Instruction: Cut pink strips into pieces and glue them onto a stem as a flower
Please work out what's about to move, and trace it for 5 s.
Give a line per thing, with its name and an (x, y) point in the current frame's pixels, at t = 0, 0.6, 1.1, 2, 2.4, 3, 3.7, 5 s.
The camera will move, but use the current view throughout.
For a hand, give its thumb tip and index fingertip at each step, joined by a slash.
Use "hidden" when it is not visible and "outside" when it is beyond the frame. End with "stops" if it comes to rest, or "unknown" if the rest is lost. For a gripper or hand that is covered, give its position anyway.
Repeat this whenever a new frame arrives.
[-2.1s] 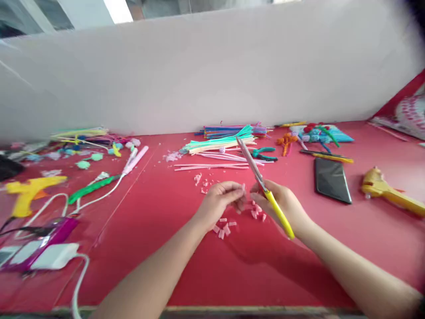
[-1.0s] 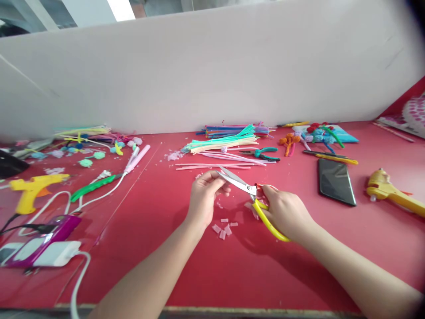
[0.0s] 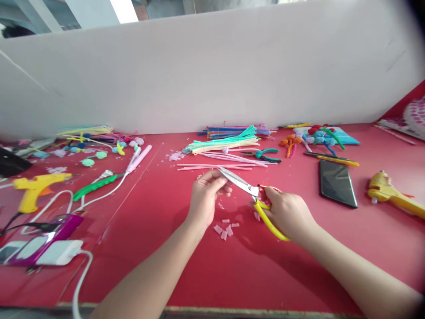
yellow-handled scissors: (256, 198) (263, 190) (273, 190) (274, 184) (269, 188) (266, 193) (263, 195) (255, 198)
small pink strip piece: (223, 173) (235, 178) (254, 203) hidden hidden hidden hidden hidden
small pink strip piece: (235, 225) (235, 225) (235, 225) (235, 225) (241, 217) (251, 206) (231, 197) (224, 172)
left hand: (226, 179)/(227, 178) (236, 182)/(239, 185) (255, 200)/(256, 208) (238, 198)/(239, 198) (238, 220)/(236, 225) (253, 206)/(251, 205) (231, 195)/(239, 194) (226, 178)/(226, 175)
right hand: (256, 204)/(266, 201) (258, 196)/(267, 202) (262, 200)/(263, 204) (269, 192)/(279, 197) (269, 191)/(278, 199) (256, 207)/(258, 212) (259, 206)/(261, 211) (254, 204)/(263, 203)

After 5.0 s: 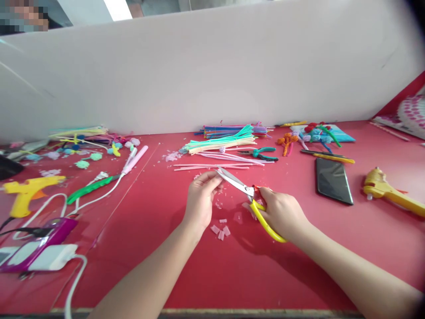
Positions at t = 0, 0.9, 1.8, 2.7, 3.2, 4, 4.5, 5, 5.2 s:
yellow-handled scissors: (252, 198) (252, 197) (261, 190) (256, 195) (252, 197) (252, 197) (252, 197) (255, 192) (262, 191)
small pink strip piece: (220, 172) (219, 172) (237, 182) (228, 176) (221, 172) (219, 171) (219, 171) (226, 175) (244, 193)
left hand: (222, 178)/(222, 175) (221, 177)/(221, 174) (236, 186)/(240, 188) (230, 182)/(231, 180) (223, 178)/(224, 174) (222, 177)/(223, 174) (222, 177)/(223, 173) (228, 180)/(229, 180) (244, 194)/(246, 201)
right hand: (251, 204)/(260, 203) (254, 204)/(262, 203) (253, 195)/(260, 201) (251, 204)/(263, 205) (251, 203)/(261, 203) (252, 203)/(262, 202) (254, 203)/(264, 203) (253, 197)/(266, 200) (253, 197)/(256, 203)

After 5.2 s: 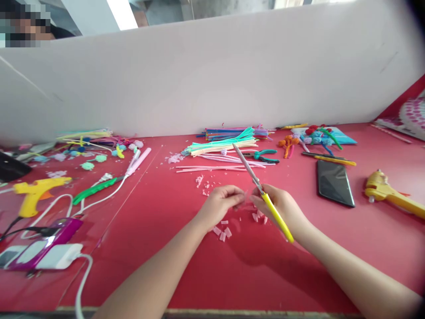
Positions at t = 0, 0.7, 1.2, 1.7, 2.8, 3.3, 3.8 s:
yellow-handled scissors: (263, 193) (263, 196) (253, 198) (253, 199) (256, 196) (268, 189) (261, 194)
small pink strip piece: (245, 195) (246, 202) (221, 173) (220, 173) (224, 175) (245, 192) (238, 188)
left hand: (246, 196)/(247, 202) (249, 202)/(249, 206) (223, 179)/(224, 175) (221, 178)/(222, 175) (223, 179)/(223, 176) (243, 196)/(244, 198) (236, 192)/(237, 194)
right hand: (254, 198)/(257, 205) (253, 203)/(256, 207) (254, 204)/(264, 205) (254, 206)/(263, 204) (254, 202)/(267, 205) (254, 197)/(254, 198) (255, 202)/(255, 207)

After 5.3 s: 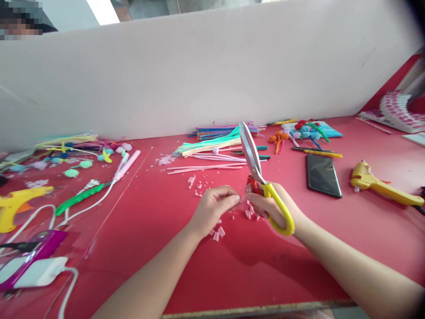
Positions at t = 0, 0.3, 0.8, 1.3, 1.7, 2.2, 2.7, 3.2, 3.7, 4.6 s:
yellow-handled scissors: (264, 184) (264, 187) (262, 187) (244, 196) (242, 197) (243, 198) (244, 197) (251, 189) (259, 189) (260, 189)
small pink strip piece: (241, 198) (244, 201) (244, 203) (211, 174) (211, 173) (211, 173) (211, 174) (227, 182) (243, 202) (244, 204)
left hand: (239, 197)/(242, 206) (242, 203)/(245, 208) (247, 203)/(247, 207) (213, 180)/(214, 177) (213, 179)/(214, 178) (214, 179)/(214, 177) (213, 179)/(214, 177) (227, 187)/(227, 189) (243, 202)/(245, 207) (246, 204)/(245, 207)

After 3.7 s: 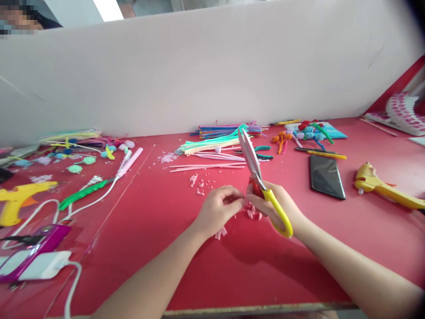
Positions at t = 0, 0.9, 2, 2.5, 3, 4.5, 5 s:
yellow-handled scissors: (264, 188) (265, 188) (244, 197) (254, 184) (266, 183) (278, 165) (278, 165)
small pink strip piece: (245, 201) (247, 203) (215, 174) (233, 188) hidden hidden hidden
left hand: (245, 201)/(247, 206) (248, 203)/(247, 207) (219, 179)/(220, 176) (235, 191)/(236, 193) (223, 183)/(222, 196) (233, 190)/(225, 159) unknown
right hand: (250, 198)/(250, 203) (251, 199)/(250, 204) (249, 202)/(260, 204) (247, 193)/(252, 200) (258, 191)/(267, 198) unknown

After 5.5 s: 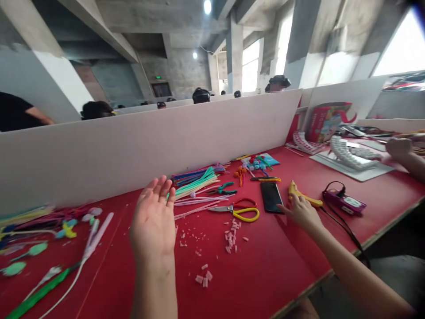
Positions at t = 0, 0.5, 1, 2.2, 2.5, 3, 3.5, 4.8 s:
black smartphone: (272, 197) (271, 194) hidden (213, 201) (213, 202) (213, 202) (227, 198) (273, 200)
left hand: (150, 195)/(156, 184) (143, 197)/(147, 184) (203, 192)/(207, 189) (194, 190)/(214, 186) (194, 189)/(213, 187) (193, 191)/(213, 186) (221, 196)/(231, 189) (186, 234)/(187, 230)
right hand: (283, 202)/(293, 196) (266, 199)/(277, 189) unknown

